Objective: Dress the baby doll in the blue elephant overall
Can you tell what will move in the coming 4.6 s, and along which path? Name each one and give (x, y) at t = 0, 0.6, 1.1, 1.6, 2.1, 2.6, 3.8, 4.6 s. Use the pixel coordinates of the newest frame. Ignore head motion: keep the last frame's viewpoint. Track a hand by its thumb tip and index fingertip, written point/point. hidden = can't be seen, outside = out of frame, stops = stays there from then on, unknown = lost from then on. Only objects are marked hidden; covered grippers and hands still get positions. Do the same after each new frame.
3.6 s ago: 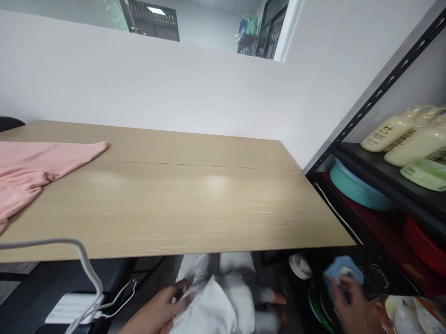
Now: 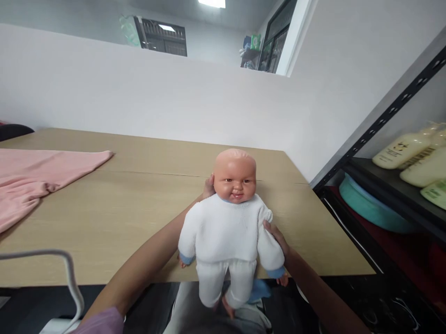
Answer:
baby doll in white clothes: hidden (222, 207) (222, 187) (222, 186) stops

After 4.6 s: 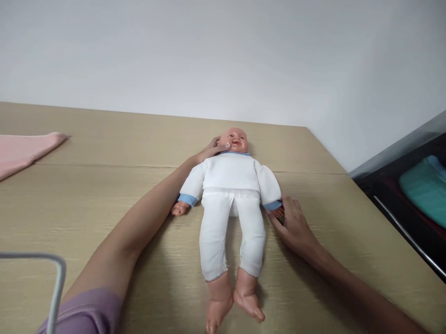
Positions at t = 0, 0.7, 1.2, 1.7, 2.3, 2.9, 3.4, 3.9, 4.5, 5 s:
baby doll in white clothes: (231, 184) (237, 204) stops
blue elephant overall: hidden outside outside outside outside outside (290, 233) (242, 216) (245, 223) (237, 200)
left hand: (229, 145)/(228, 137) (214, 136)/(211, 141) outside (252, 321)/(243, 287) unknown
right hand: (270, 210)/(272, 200) (297, 215)/(302, 197) outside (292, 290)/(283, 296) outside unknown

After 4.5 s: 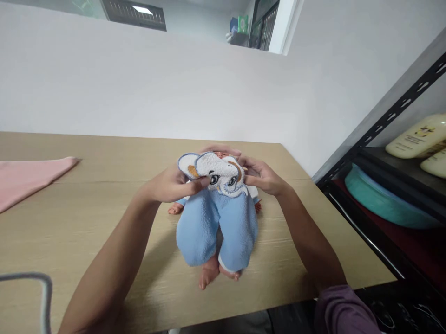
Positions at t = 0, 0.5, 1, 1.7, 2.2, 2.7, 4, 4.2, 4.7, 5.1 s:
blue elephant overall: (219, 204) (215, 193) (215, 195) (219, 202) (221, 204) (227, 198) (225, 280) (226, 280) (224, 272) (224, 238)
left hand: (217, 187)/(220, 170) (210, 160)/(205, 162) (209, 179)/(209, 173) (200, 206)/(194, 199) (192, 215)/(210, 194) (211, 177)/(212, 188) (203, 270)/(203, 256) (201, 268)/(200, 274) (197, 264)/(196, 250) (200, 244)/(202, 238)
right hand: (238, 178)/(232, 171) (255, 160)/(251, 149) (232, 191)/(223, 174) (227, 191)/(220, 175) (240, 205)/(220, 185) (239, 224)/(211, 189) (210, 269)/(199, 253) (208, 275)/(202, 246) (216, 269)/(207, 245) (218, 246)/(216, 239)

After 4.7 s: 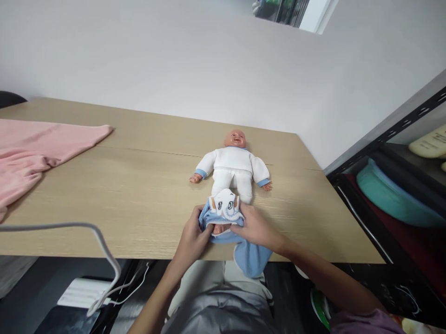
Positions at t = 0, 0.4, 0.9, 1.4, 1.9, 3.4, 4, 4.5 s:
blue elephant overall: (233, 229) (236, 205) (237, 205) (243, 206) (244, 205) (243, 193) (243, 192) (246, 194)
left hand: (213, 220)/(212, 211) (217, 204)/(217, 202) (215, 180)/(212, 186) (250, 183)/(250, 183) (242, 195)/(245, 198) (232, 199)/(254, 191) (239, 188)/(250, 191) (248, 196)/(247, 199)
right hand: (228, 225)/(222, 207) (231, 209)/(229, 204) (252, 196)/(244, 185) (251, 209)/(248, 204) (255, 208)/(244, 198) unknown

